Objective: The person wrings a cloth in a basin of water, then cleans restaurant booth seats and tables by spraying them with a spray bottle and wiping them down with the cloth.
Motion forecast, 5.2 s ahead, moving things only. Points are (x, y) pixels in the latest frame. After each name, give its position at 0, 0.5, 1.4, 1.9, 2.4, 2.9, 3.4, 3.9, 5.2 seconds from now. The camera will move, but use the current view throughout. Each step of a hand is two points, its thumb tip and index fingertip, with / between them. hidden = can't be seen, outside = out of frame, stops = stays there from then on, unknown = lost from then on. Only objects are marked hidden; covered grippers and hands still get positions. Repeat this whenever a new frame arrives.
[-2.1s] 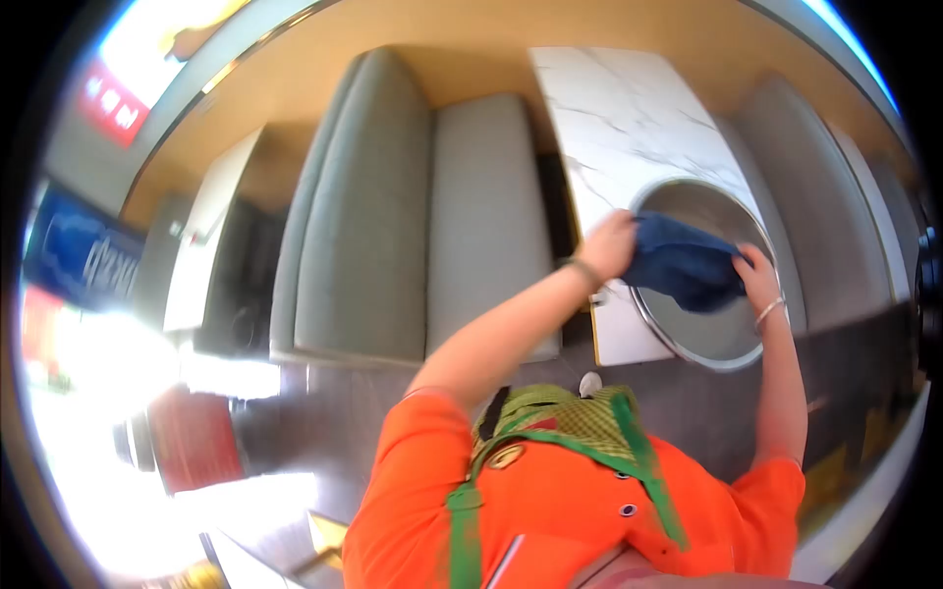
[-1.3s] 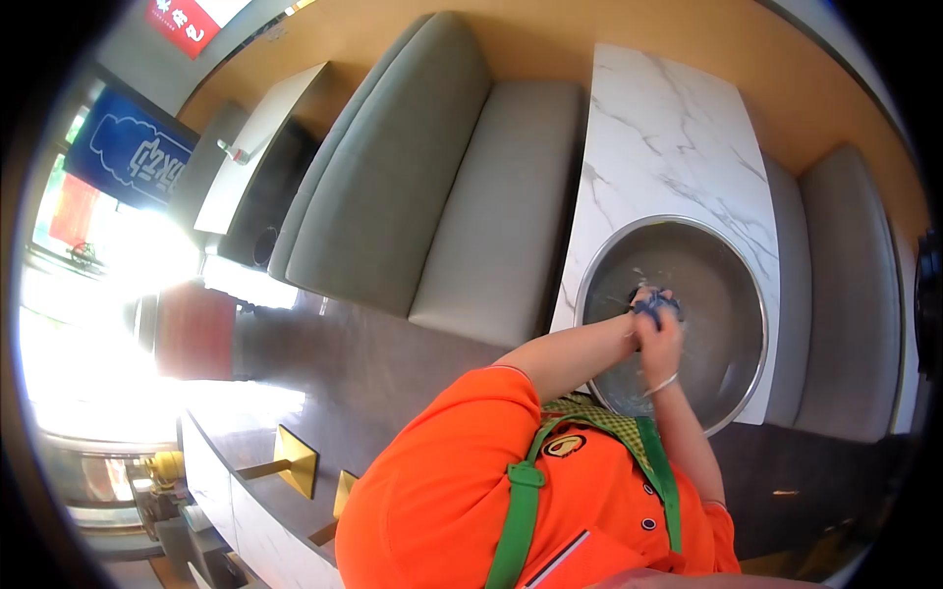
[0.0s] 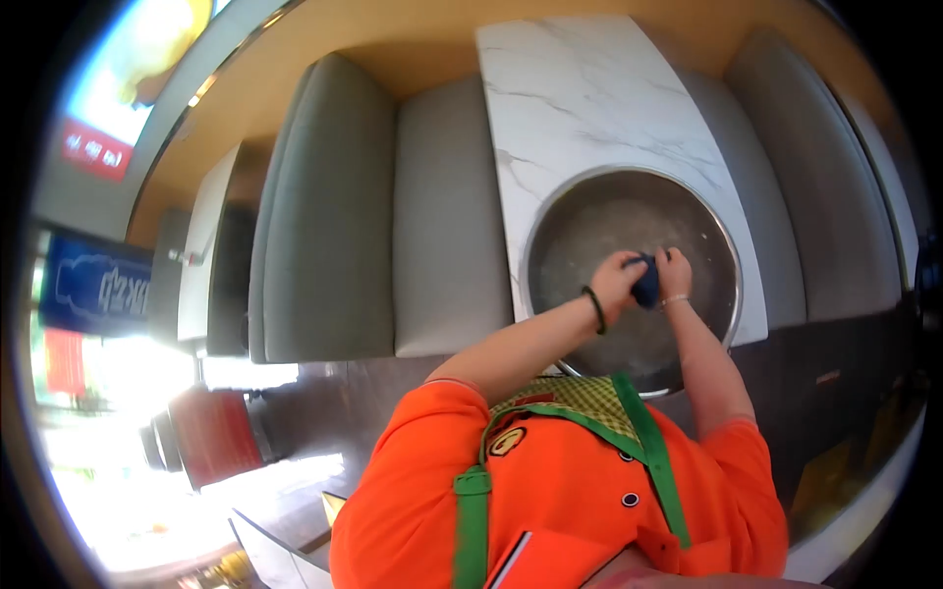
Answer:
blue cleaning cloth: (644, 280) (631, 276) (653, 269) (635, 275) (658, 267) (638, 274) (642, 265) (642, 274) (239, 430)
left hand: (639, 263)/(637, 253) (629, 305)/(637, 271) (632, 278)/(662, 254) (628, 283)/(642, 257) (620, 294)/(663, 270) (630, 271)/(639, 257) (648, 281)/(640, 275) (620, 285)/(609, 240) (234, 435)/(228, 428)
right hand: (658, 246)/(663, 259) (639, 295)/(638, 290) (643, 278)/(637, 263) (647, 283)/(646, 271) (644, 279)/(639, 265) (626, 282)/(627, 281) (651, 269)/(654, 260) (659, 279)/(659, 260) (222, 438)/(228, 431)

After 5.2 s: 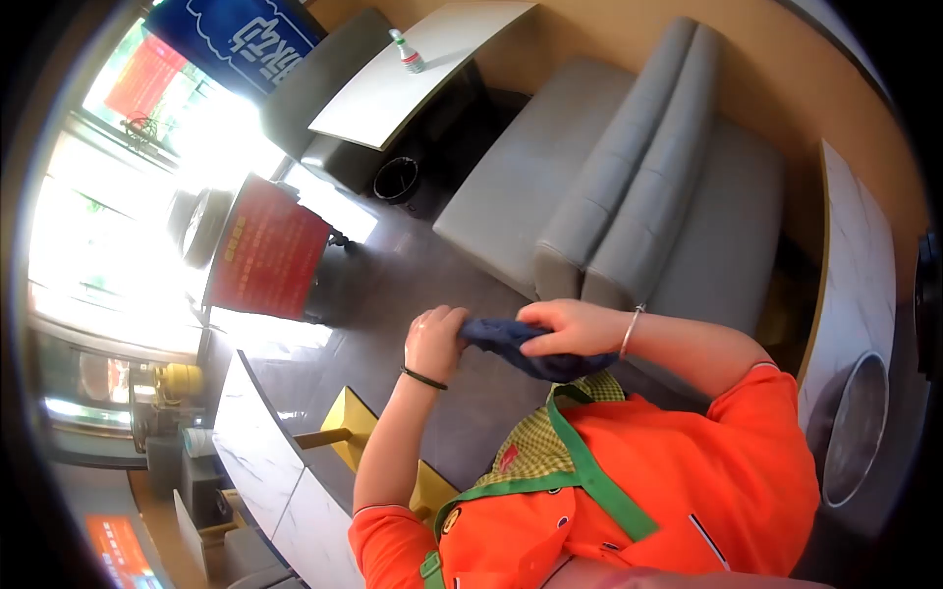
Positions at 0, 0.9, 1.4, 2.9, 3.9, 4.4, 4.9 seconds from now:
blue cleaning cloth: (530, 348) (409, 143) (509, 147) (635, 110) (567, 80) (571, 102) (545, 148)
left hand: (463, 332)/(463, 317) (397, 162)/(411, 137) (445, 134)/(454, 132) (497, 137)/(495, 135) (491, 145)/(490, 140) stops
right hand: (526, 354)/(519, 340) (426, 123)/(417, 123) (500, 137)/(527, 130) (635, 99)/(636, 102) (561, 82)/(558, 71) (574, 100)/(579, 92) (548, 148)/(566, 146)

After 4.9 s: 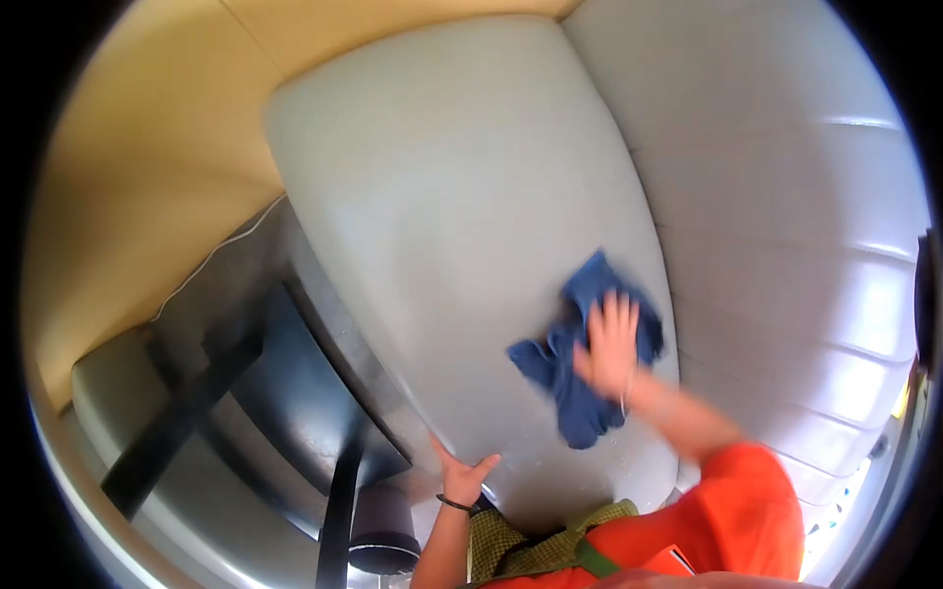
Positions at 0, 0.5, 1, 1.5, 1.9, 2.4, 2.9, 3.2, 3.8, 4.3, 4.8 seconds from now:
blue cleaning cloth: (586, 353) (568, 93) (634, 255) (655, 410) (664, 488) (656, 365) (618, 147) (619, 445) (495, 366) (544, 382) (597, 519)
left hand: (496, 456)/(436, 427) (498, 455)/(437, 424) (484, 413)/(439, 380) (428, 338)/(394, 322) (423, 372)/(401, 361) (487, 393)/(447, 369) (528, 422)/(466, 407) (530, 422)/(468, 407) (521, 431)/(478, 412) (504, 461)/(493, 438) (566, 521)/(546, 512)
right hand: (575, 340)/(589, 296) (576, 80)/(572, 69) (663, 293)/(664, 262) (670, 429)/(673, 404) (673, 490)/(671, 476) (637, 376)/(648, 349) (627, 173)/(618, 137) (627, 443)/(612, 427) (511, 396)/(476, 392) (540, 376)/(519, 339) (603, 525)/(586, 522)

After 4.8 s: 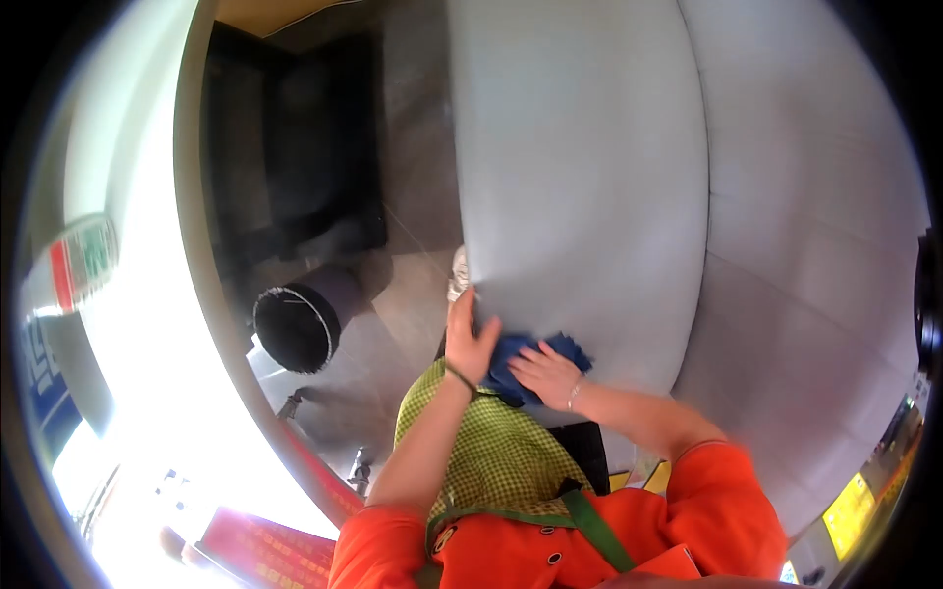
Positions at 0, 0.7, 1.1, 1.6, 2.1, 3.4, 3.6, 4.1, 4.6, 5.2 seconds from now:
blue cleaning cloth: (533, 365) (591, 97) (614, 410) (593, 318) (585, 187) (465, 198) (491, 391) (432, 295) (558, 407) (514, 411)
left hand: (493, 322)/(474, 295) (437, 426)/(418, 403) (458, 433)/(443, 411) (434, 456)/(419, 439) (433, 474)/(423, 464) (468, 494)/(467, 489) (464, 494)/(465, 487) (468, 512)/(470, 507) (442, 512)/(441, 506) (445, 505)/(444, 498)
right hand: (537, 379)/(519, 363) (605, 116)/(605, 95) (613, 398)/(607, 381) (601, 338)/(590, 317) (584, 197)/(584, 164) (451, 213)/(441, 205) (469, 413)/(469, 411) (453, 290)/(443, 291) (551, 421)/(552, 419) (493, 422)/(489, 419)

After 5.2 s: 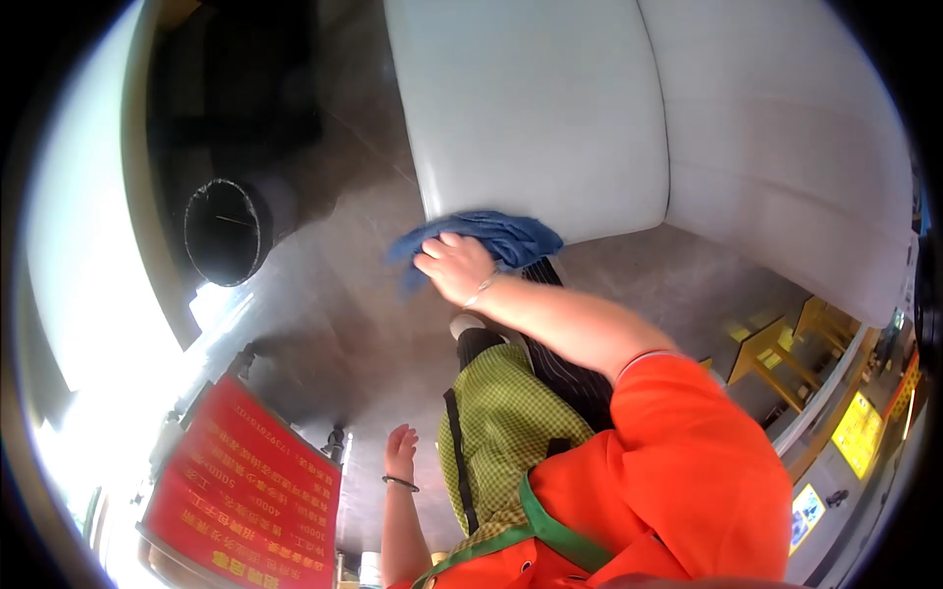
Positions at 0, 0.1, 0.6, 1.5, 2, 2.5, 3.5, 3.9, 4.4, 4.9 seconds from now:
blue cleaning cloth: (474, 243) (527, 231) (482, 246) (634, 65) outside (566, 204) outside outside outside hidden
left hand: (406, 433)/(404, 425) (397, 434)/(395, 424) (398, 428)/(396, 418) (402, 393)/(403, 386) (381, 398)/(380, 393) (386, 297)/(389, 286) (392, 19)/(363, 13) (397, 20)/(371, 17) (393, 34)/(373, 26) outside
right hand: (446, 263)/(440, 260) (510, 251)/(504, 248) (459, 279)/(459, 277) (654, 89)/(653, 61) outside (548, 215)/(517, 187) outside outside outside unknown

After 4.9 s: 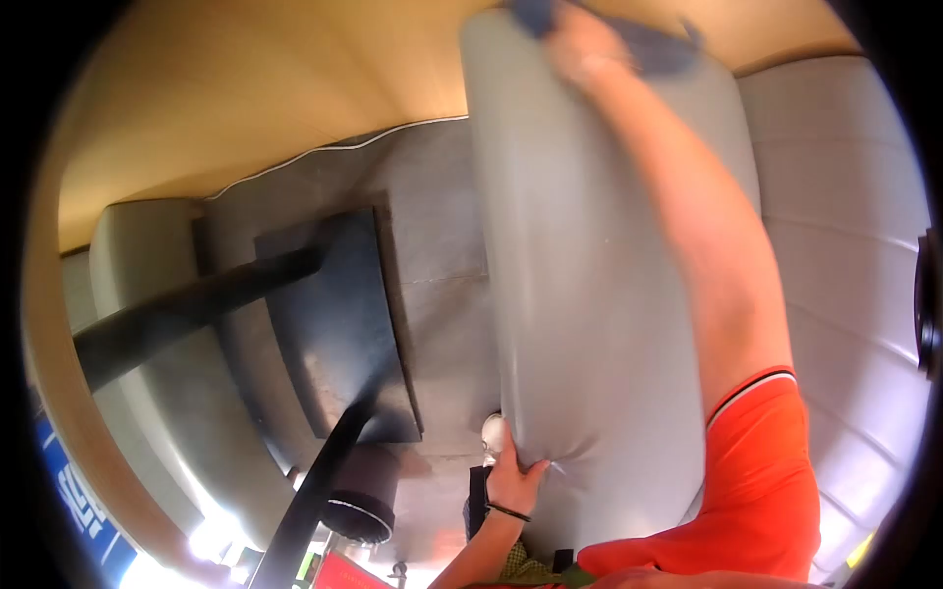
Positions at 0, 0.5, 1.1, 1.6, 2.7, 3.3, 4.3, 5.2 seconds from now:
blue cleaning cloth: (607, 32) (471, 229) (491, 286) (758, 101) (782, 293) (731, 301) (519, 475) (512, 525)
left hand: (544, 463)/(499, 426) (542, 464)/(501, 424) (542, 476)/(504, 433) (538, 472)/(497, 431) (536, 466)/(502, 420) (535, 436)/(503, 392) (453, 533)/(434, 520) (475, 557)/(467, 546)
right hand: (569, 31)/(556, 12) (498, 248)/(492, 248) (512, 322)/(493, 306) (757, 114)/(752, 105) (761, 331)/(764, 316) (719, 267)/(711, 249) (512, 522)/(513, 515) (529, 529)/(519, 523)

